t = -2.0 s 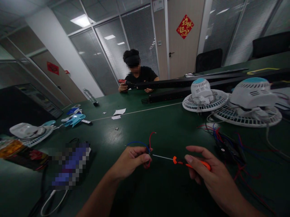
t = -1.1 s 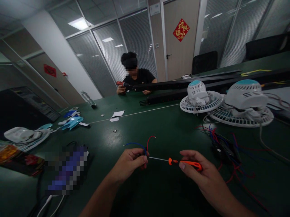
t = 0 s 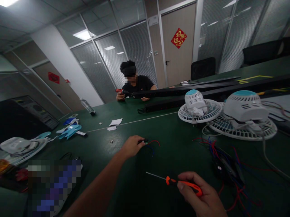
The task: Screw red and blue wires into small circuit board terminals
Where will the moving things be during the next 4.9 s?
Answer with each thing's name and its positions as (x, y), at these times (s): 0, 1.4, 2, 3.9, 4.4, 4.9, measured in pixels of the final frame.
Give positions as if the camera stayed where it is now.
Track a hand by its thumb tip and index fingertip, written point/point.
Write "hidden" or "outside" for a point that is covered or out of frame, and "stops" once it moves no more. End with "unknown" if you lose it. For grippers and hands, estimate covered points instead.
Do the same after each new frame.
orange and black screwdriver: (173, 181) (216, 158) (201, 151) hidden hidden (167, 212)
small circuit board with red and blue wires: hidden hidden (196, 162) (133, 182) (132, 182) (136, 185)
right hand: (181, 181)/(180, 183) (222, 163)/(219, 156) (193, 158)/(197, 165) unknown

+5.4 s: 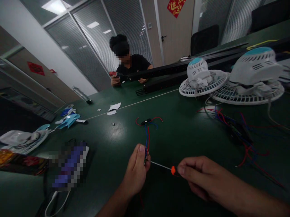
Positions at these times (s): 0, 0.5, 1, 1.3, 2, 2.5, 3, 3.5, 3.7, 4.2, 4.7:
orange and black screwdriver: (178, 172) (177, 171) (178, 172) (178, 172) (180, 167) (175, 167) stops
right hand: (177, 169)/(182, 183) (179, 170)/(187, 191) (181, 172)/(191, 194) (181, 172)/(185, 192) (191, 155)/(180, 155) (180, 156)/(186, 183) (180, 160)/(187, 183) (179, 162)/(187, 183) (179, 162)/(187, 183) (180, 164)/(191, 182) (179, 168)/(190, 184)

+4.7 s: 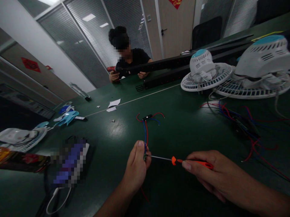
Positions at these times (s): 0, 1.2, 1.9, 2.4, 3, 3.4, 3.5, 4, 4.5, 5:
right hand: (183, 164)/(194, 179) (183, 164)/(194, 177) (185, 164)/(189, 175) (184, 161)/(193, 181) (184, 164)/(194, 183) (184, 165)/(195, 181) (184, 165)/(193, 180) (184, 164)/(193, 179) (188, 164)/(196, 181) (186, 163)/(202, 190)

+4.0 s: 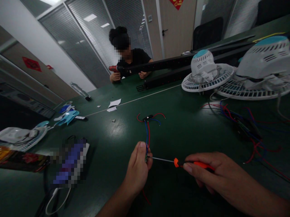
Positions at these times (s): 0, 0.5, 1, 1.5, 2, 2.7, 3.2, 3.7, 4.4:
right hand: (185, 166)/(194, 181) (189, 165)/(197, 182) (187, 164)/(203, 192) (186, 165)/(199, 187) (185, 165)/(198, 186) (187, 167)/(196, 186) (186, 167)/(197, 185) (191, 163)/(202, 194) (187, 169)/(196, 193)

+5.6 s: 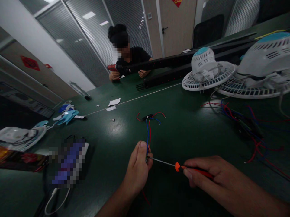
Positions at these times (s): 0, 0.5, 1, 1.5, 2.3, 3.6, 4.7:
orange and black screwdriver: (182, 168) (183, 171) (183, 172) (182, 171) (182, 171) (185, 175) (183, 173)
right hand: (186, 171)/(197, 191) (184, 174)/(190, 192) (187, 170)/(192, 191) (187, 172)/(194, 194) (187, 175)/(186, 188) (190, 171)/(190, 194) (188, 175)/(190, 194)

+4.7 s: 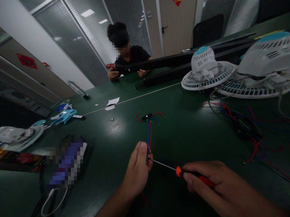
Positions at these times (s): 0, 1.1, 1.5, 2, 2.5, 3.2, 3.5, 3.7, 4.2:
right hand: (187, 176)/(190, 195) (188, 175)/(187, 187) (185, 175)/(183, 184) (188, 175)/(191, 195) (185, 174)/(187, 191) (186, 176)/(187, 192) (185, 175)/(186, 189) (184, 173)/(185, 187) (184, 175)/(183, 185)

